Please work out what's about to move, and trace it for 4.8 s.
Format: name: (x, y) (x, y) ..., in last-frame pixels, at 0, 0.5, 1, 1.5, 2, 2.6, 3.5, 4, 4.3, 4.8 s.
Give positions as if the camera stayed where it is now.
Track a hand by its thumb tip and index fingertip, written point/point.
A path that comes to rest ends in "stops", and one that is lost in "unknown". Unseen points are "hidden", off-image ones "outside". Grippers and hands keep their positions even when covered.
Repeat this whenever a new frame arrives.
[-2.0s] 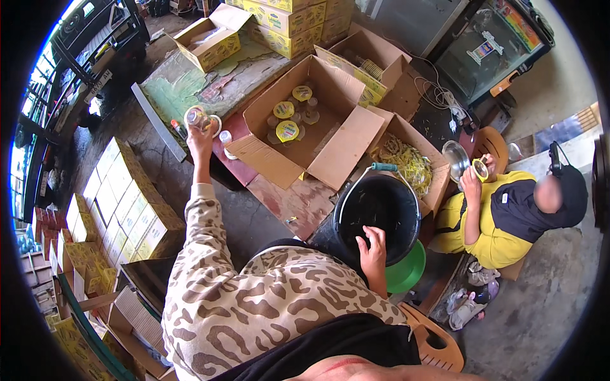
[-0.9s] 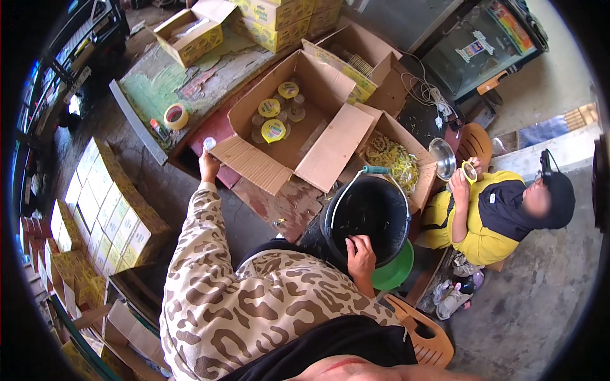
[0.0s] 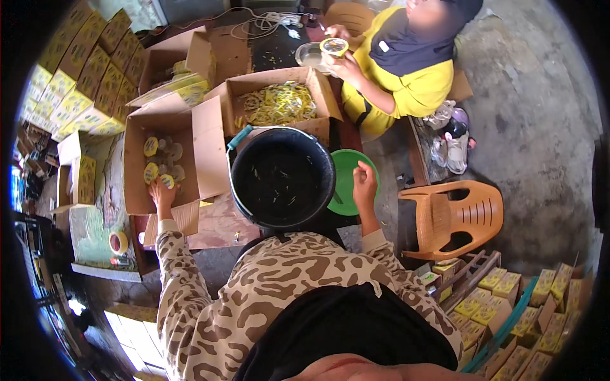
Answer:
plastic cup with yellow lid: (167, 181) (169, 181) (237, 167) (274, 174) (278, 176) (281, 176) (280, 174) (275, 181) stops
small metal blade: (337, 197) (342, 190) (346, 184) (326, 156) (281, 170) (285, 171) (284, 173) (305, 161) (307, 165) (305, 170)
left hand: (176, 186)/(157, 173) (174, 186)/(158, 175) (238, 180)/(220, 148) (292, 188)/(276, 158) (293, 189)/(275, 162) (287, 188)/(275, 162) (283, 188)/(275, 159) (285, 173)/(275, 168) (273, 164)/(288, 177) (262, 165)/(284, 182)
right hand: (351, 172)/(355, 164) (332, 195)/(338, 191) (347, 188)/(354, 186) (336, 164)/(338, 160) (295, 175)/(288, 170) (298, 173)/(291, 170) (295, 177)/(290, 174) (317, 165)/(316, 162) (314, 169)/(314, 167) (310, 173)/(310, 171)

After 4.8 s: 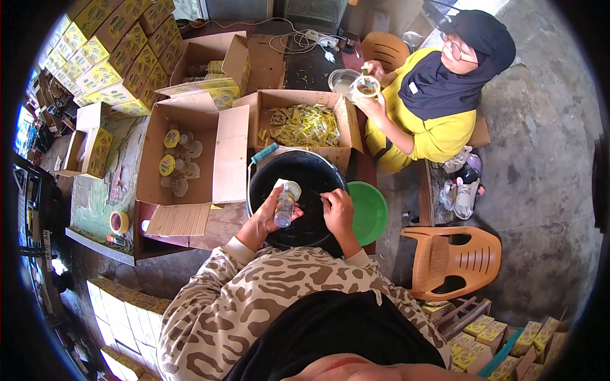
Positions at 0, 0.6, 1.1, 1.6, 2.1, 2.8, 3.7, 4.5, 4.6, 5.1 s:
plastic cup with yellow lid: (285, 202) (283, 201) (283, 200) (302, 201) (301, 209) (311, 201) (302, 203) (299, 207) (295, 201) (286, 196)
small metal blade: (318, 194) (344, 182) hidden hidden hidden (356, 216) stops
left hand: (277, 182)/(296, 203) (276, 182)/(297, 203) (277, 182)/(298, 201) (304, 217)/(300, 192) (302, 225)/(299, 201) (317, 210)/(309, 191) (308, 215)/(302, 196) (302, 210)/(298, 194) (300, 210)/(293, 189) (296, 206)/(284, 184)
right hand: (323, 198)/(323, 196) (346, 191)/(347, 190) (349, 221)/(355, 214) (324, 193)/(329, 190) (302, 199)/(309, 195) (333, 180)/(326, 188) (305, 194)/(313, 191) (345, 165)/(339, 172) (350, 163)/(341, 167) (328, 129)/(330, 118)

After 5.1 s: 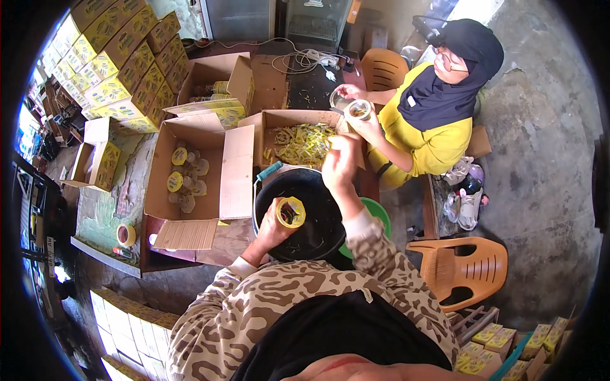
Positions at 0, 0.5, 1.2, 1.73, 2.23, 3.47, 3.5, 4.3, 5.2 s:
plastic cup with yellow lid: (291, 212) (289, 210) (296, 213) (301, 210) (300, 219) (293, 217) (293, 215) (300, 223) (280, 211)
left hand: (300, 222)/(289, 201) (302, 221)/(289, 199) (304, 220)/(295, 205) (303, 216)/(298, 200) (312, 241)/(308, 208) (302, 223)/(289, 208) (301, 223)/(288, 207) (307, 232)/(300, 215) (296, 220)/(278, 197)
right hand: (328, 147)/(331, 137) (293, 185)/(301, 181) (300, 201)/(305, 202) (319, 190)/(317, 200) (307, 202)/(311, 198) (367, 174)/(365, 181) (362, 177)/(359, 181) (302, 216)/(308, 212) (342, 172)/(340, 161)

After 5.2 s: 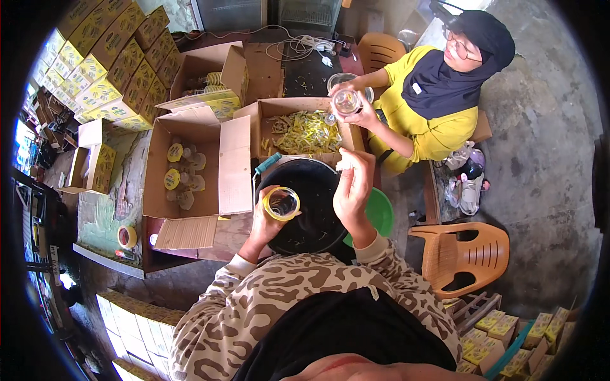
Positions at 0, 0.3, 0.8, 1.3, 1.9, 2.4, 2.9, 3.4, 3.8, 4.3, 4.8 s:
plastic cup with yellow lid: (281, 203) (285, 203) (291, 204) (294, 206) (298, 203) (291, 197) (303, 206) (308, 203) (308, 204) (309, 205) (309, 209)
small metal blade: (362, 220) (362, 220) (362, 220) (357, 218) (360, 208) (369, 198) (358, 200) (335, 215) (332, 209) (337, 202) (334, 203)
left hand: (299, 212)/(279, 189) (297, 212)/(283, 190) (296, 212)/(284, 190) (296, 214)/(288, 191) (300, 212)/(291, 190) (295, 214)/(285, 181) (313, 217)/(300, 195) (317, 218)/(309, 197) (323, 215)/(307, 196) (321, 218)/(308, 198) (320, 219)/(310, 199)
right hand: (346, 163)/(343, 151) (305, 141)/(297, 123) (363, 180)/(363, 172) (357, 224)/(358, 216) (360, 214)/(362, 211) (367, 202)/(365, 199) (355, 201)/(358, 196) (337, 212)/(335, 209) (334, 209)/(332, 206) stops

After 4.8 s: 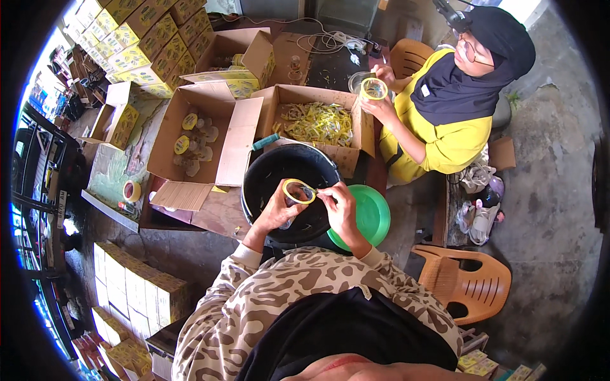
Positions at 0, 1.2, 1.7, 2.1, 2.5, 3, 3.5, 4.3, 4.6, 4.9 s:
plastic cup with yellow lid: (296, 195) (293, 182) (300, 187) (304, 194) (300, 190) (303, 193) (305, 195) (297, 181) (298, 188) (294, 189)
small metal blade: (315, 190) (320, 180) (322, 178) (315, 189) (310, 194) (313, 187) (317, 184) (310, 185) (308, 190) (305, 190)
left hand: (305, 207)/(301, 185) (302, 192)/(294, 167) (304, 197)/(302, 193) (309, 197)/(306, 196) (303, 193)/(301, 192) (305, 195)/(305, 194) (309, 199)/(308, 197) (301, 195)/(300, 191) stops
right hand: (322, 196)/(321, 193) (321, 188)/(324, 187) (325, 191)/(329, 187) (319, 199)/(319, 193) (315, 204)/(315, 196) (317, 196)/(318, 191) (316, 193)/(317, 186) (315, 200)/(315, 193) (313, 202)/(312, 194) (308, 202)/(310, 195)

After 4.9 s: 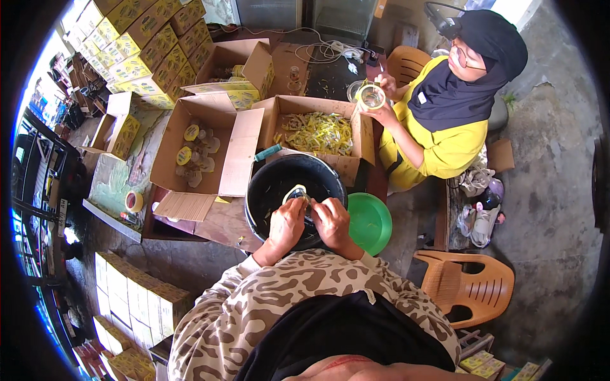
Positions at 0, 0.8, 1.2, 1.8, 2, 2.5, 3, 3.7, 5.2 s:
plastic cup with yellow lid: (297, 198) (292, 193) (290, 195) (291, 212) (290, 201) (302, 204) stops
small metal blade: (308, 199) (329, 187) (352, 191) (349, 225) (354, 226) (359, 202) (310, 199) (314, 185) (313, 191)
left hand: (304, 205)/(303, 204) (291, 200)/(294, 200) (293, 195)/(294, 194) (289, 191)/(289, 194) (284, 186)/(285, 190) (290, 191)/(287, 191) (297, 206)/(297, 200) (300, 207)/(303, 201) (302, 208)/(302, 203)
right hand: (311, 210)/(313, 203) (332, 196)/(335, 194) (355, 200)/(358, 198) (350, 230)/(354, 224) (356, 230)/(357, 225) (361, 207)/(363, 203) (315, 205)/(317, 202) (319, 196)/(321, 193) (317, 201)/(319, 198)

